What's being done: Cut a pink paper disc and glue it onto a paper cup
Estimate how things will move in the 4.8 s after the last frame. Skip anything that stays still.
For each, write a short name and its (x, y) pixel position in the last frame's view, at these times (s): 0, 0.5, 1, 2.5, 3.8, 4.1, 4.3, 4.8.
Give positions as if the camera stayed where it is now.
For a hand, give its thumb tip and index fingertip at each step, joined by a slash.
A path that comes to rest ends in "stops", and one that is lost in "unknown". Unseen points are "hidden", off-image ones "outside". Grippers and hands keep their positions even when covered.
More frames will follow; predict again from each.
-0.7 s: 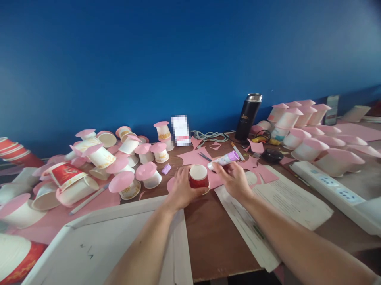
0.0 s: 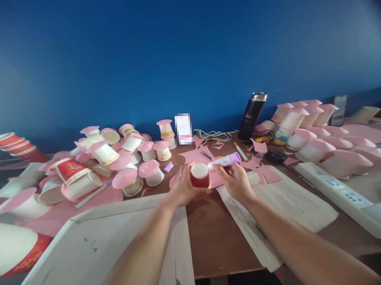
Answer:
purple and white glue stick: (226, 161) (223, 160) (224, 163) (222, 163) (227, 173) (226, 161) (229, 144) (225, 149)
printed white paper sheet: (279, 210) (279, 210) (279, 210) (279, 210) (277, 219) (274, 235) (273, 236) (276, 221)
left hand: (209, 188)/(197, 166) (206, 184)/(199, 168) (210, 187)/(193, 161) (206, 185)/(195, 161) (205, 184)/(194, 161) (201, 184)/(193, 160) (204, 185)/(191, 159) (204, 182)/(190, 158)
right hand: (214, 166)/(212, 163) (212, 166)/(214, 172) (213, 166)/(209, 162) (211, 167)/(208, 169) (215, 170)/(213, 171) (216, 156)/(219, 163) (219, 141)/(223, 150) unknown

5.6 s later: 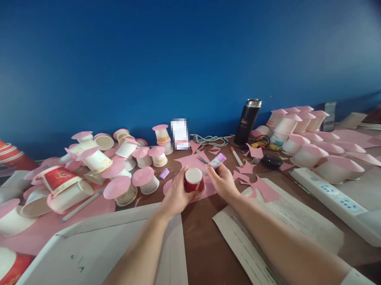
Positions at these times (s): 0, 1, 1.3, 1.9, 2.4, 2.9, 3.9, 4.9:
left hand: (196, 190)/(189, 166) (200, 188)/(182, 164) (200, 187)/(183, 165) (199, 186)/(189, 167) (196, 189)/(187, 165) (202, 187)/(177, 162) (200, 187)/(183, 163) (198, 189)/(185, 164)
right hand: (207, 164)/(209, 170) (209, 163)/(208, 168) (206, 166)/(204, 165) (205, 165)/(205, 172) (204, 165)/(206, 172) (202, 167)/(205, 175) (205, 166)/(205, 167) (204, 166)/(203, 164)

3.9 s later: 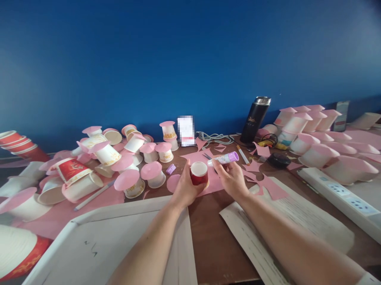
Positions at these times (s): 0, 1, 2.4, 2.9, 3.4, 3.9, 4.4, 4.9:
left hand: (207, 183)/(190, 159) (206, 184)/(192, 160) (205, 180)/(195, 165) (206, 180)/(198, 168) (207, 182)/(194, 166) (207, 181)/(197, 169) stops

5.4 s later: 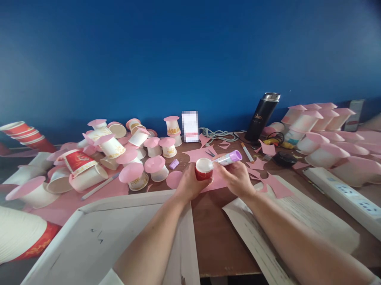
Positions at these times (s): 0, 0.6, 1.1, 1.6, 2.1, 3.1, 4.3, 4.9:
purple and white glue stick: (228, 159) (234, 154) (230, 153) (224, 163) (230, 156) (230, 155) (232, 155) (234, 154)
left hand: (210, 178)/(202, 166) (212, 179)/(204, 166) (213, 181)/(208, 167) (209, 177)/(201, 167) (210, 178)/(201, 168) (210, 177)/(187, 152) (181, 166)/(184, 150) (179, 164)/(178, 159)
right hand: (216, 163)/(215, 165) (221, 157)/(220, 159) (220, 160)/(226, 167) (214, 167)/(212, 165) (220, 162)/(220, 164) (219, 157)/(218, 160) (220, 156)/(225, 164) (223, 153)/(224, 162)

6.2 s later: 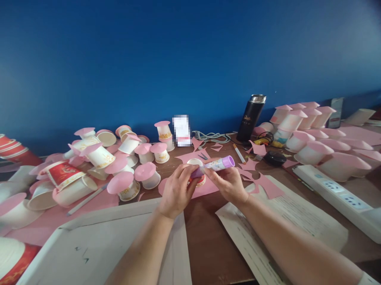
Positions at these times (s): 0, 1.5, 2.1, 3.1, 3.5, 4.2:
purple and white glue stick: (219, 165) (217, 164) (227, 157) (227, 145) stops
purple glue cap: (197, 173) (198, 171) (216, 150) (217, 143) stops
pink paper disc: (163, 187) (163, 187) (174, 186) (173, 183) (172, 179) (187, 175)
left hand: (198, 177)/(199, 167) (196, 176)/(196, 164) (168, 182)/(171, 182) (173, 187)/(169, 185) (174, 181)/(170, 179) (192, 179)/(185, 162)
right hand: (206, 169)/(204, 167) (208, 163)/(210, 172) (231, 152)/(226, 154) (218, 156)/(217, 157) (209, 165)/(205, 165) (197, 174)/(198, 178)

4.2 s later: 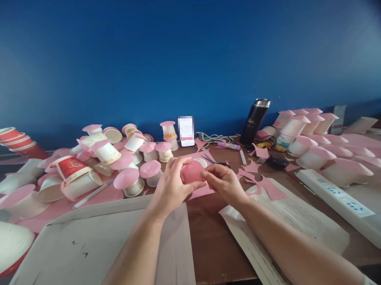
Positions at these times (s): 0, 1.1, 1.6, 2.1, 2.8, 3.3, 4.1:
pink paper disc: (193, 173) (200, 164) (199, 166) stops
left hand: (198, 178)/(191, 161) (190, 160)/(188, 169) (191, 163)/(189, 171) (192, 163)/(189, 172) (199, 164)/(193, 170) (199, 164)/(193, 170) (194, 160)/(194, 163)
right hand: (202, 172)/(204, 177) (210, 160)/(215, 169) (209, 162)/(213, 172) (209, 162)/(213, 172) (207, 161)/(211, 171) (205, 161)/(210, 171) (205, 163)/(206, 165)

